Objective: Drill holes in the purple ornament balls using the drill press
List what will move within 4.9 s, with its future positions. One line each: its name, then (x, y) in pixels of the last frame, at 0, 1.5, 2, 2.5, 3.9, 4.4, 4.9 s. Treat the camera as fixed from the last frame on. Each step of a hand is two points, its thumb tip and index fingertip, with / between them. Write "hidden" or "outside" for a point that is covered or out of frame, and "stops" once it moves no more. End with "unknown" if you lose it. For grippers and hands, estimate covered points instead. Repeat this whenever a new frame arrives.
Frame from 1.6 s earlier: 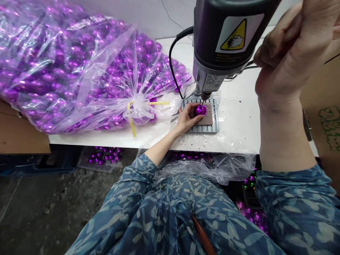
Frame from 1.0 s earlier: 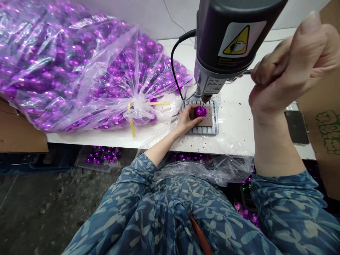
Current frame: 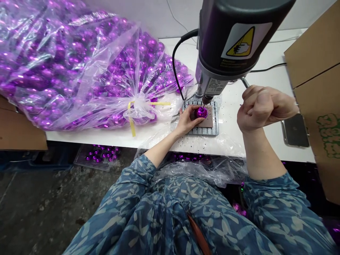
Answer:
drill press feed lever: (245, 83) hidden (258, 63) (256, 65) (257, 70) (250, 79) (246, 82)
purple ornament ball: hidden hidden hidden (183, 111) (201, 112) stops
left hand: (204, 119)/(200, 109) (185, 135)/(186, 138) (167, 92)/(167, 84) (179, 105)/(180, 105) (205, 120)/(200, 108) stops

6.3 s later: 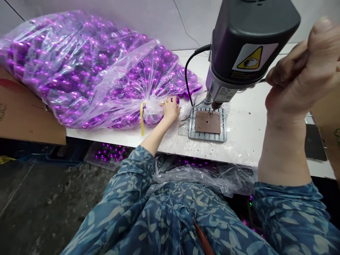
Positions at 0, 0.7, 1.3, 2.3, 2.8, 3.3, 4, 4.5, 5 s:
drill press feed lever: (263, 80) (264, 82) (265, 82) (261, 84) (256, 90) (259, 86) (267, 74) stops
purple ornament ball: (174, 102) (203, 117) (210, 119) (211, 118) (211, 119) (211, 119) hidden hidden hidden
left hand: (178, 107)/(178, 99) (202, 121)/(201, 111) (209, 125)/(207, 113) (211, 126)/(209, 113) (211, 126)/(210, 114) (212, 126)/(209, 114) (192, 170)/(185, 162) (184, 96)/(188, 92) (186, 106)/(186, 102)
right hand: (331, 23)/(303, 66) outside/(308, 68) outside/(306, 67) (327, 46)/(295, 85) (280, 93)/(282, 111) (305, 55)/(288, 96) (307, 10)/(317, 46) (323, 4)/(310, 54) (326, 2)/(309, 56)

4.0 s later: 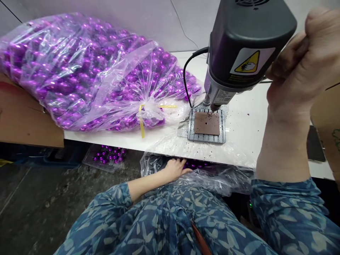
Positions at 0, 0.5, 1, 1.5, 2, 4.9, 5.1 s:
purple ornament ball: hidden hidden (179, 97) (176, 109) (189, 121) hidden hidden
purple ornament ball: hidden hidden hidden hidden (176, 114) (191, 117) (193, 119)
left hand: (191, 171)/(184, 164) (183, 97)/(186, 93) (184, 107)/(185, 104) (177, 107)/(176, 100) (186, 111)/(196, 118) (188, 112)/(191, 113) (194, 116)/(191, 114)
right hand: (303, 14)/(313, 49) (318, 9)/(307, 58) (321, 7)/(305, 60) (319, 5)/(305, 60) (315, 7)/(314, 51) unknown

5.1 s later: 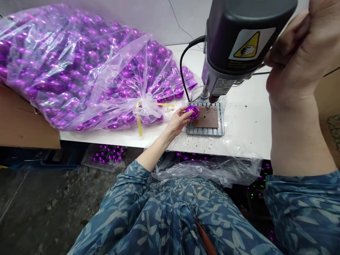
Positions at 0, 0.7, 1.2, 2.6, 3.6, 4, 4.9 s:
drill press feed lever: (262, 66) (262, 66) (263, 66) (253, 80) (259, 71) (263, 66) (264, 64)
purple ornament ball: (192, 113) (204, 110) (207, 113) (207, 114) (207, 114) (196, 164) hidden
left hand: (193, 110)/(190, 108) (205, 115)/(201, 107) (210, 120)/(207, 108) (210, 121)/(206, 109) (210, 120)/(205, 109) (201, 173)/(200, 160) (184, 93)/(180, 85)
right hand: outside/(304, 26) outside/(310, 28) outside/(304, 28) (281, 82)/(279, 99) (315, 27)/(291, 72) outside/(312, 41) outside/(316, 43)

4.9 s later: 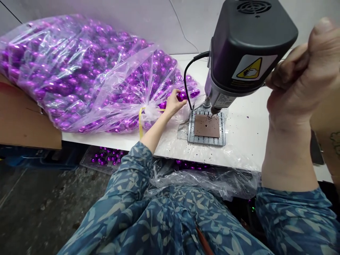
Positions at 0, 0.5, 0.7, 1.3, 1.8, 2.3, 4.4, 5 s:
drill press feed lever: (265, 84) (264, 85) (264, 87) (264, 88) (261, 91) (255, 96) hidden (265, 87)
purple ornament ball: (182, 96) (191, 118) (200, 120) (208, 122) (208, 122) (208, 123) hidden hidden
purple ornament ball: hidden (173, 115) (173, 115) (173, 115) (173, 115) (173, 115) (178, 111) (201, 119)
left hand: (186, 101)/(183, 93) (190, 116)/(191, 109) (201, 121)/(198, 114) (209, 129)/(206, 117) (210, 129)/(207, 118) (211, 129)/(207, 118) (180, 115)/(180, 105) (202, 121)/(197, 112)
right hand: outside/(316, 67) outside/(300, 69) outside/(315, 64) outside/(314, 66) (326, 43)/(303, 86) (293, 93)/(289, 112) unknown

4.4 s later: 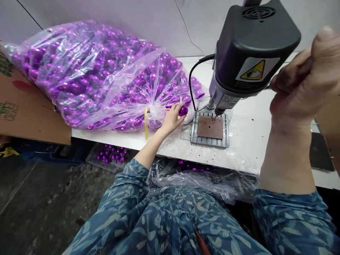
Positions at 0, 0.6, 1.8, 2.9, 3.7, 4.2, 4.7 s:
drill press feed lever: hidden (269, 89) (261, 97) (257, 100) (267, 89) stops
purple ornament ball: (182, 111) (205, 119) (214, 124) (213, 124) hidden hidden hidden
left hand: (184, 116)/(184, 106) (205, 122)/(201, 114) (215, 131)/(213, 119) (215, 131)/(213, 119) (198, 173)/(193, 166) (191, 103)/(194, 98) (183, 106)/(187, 105)

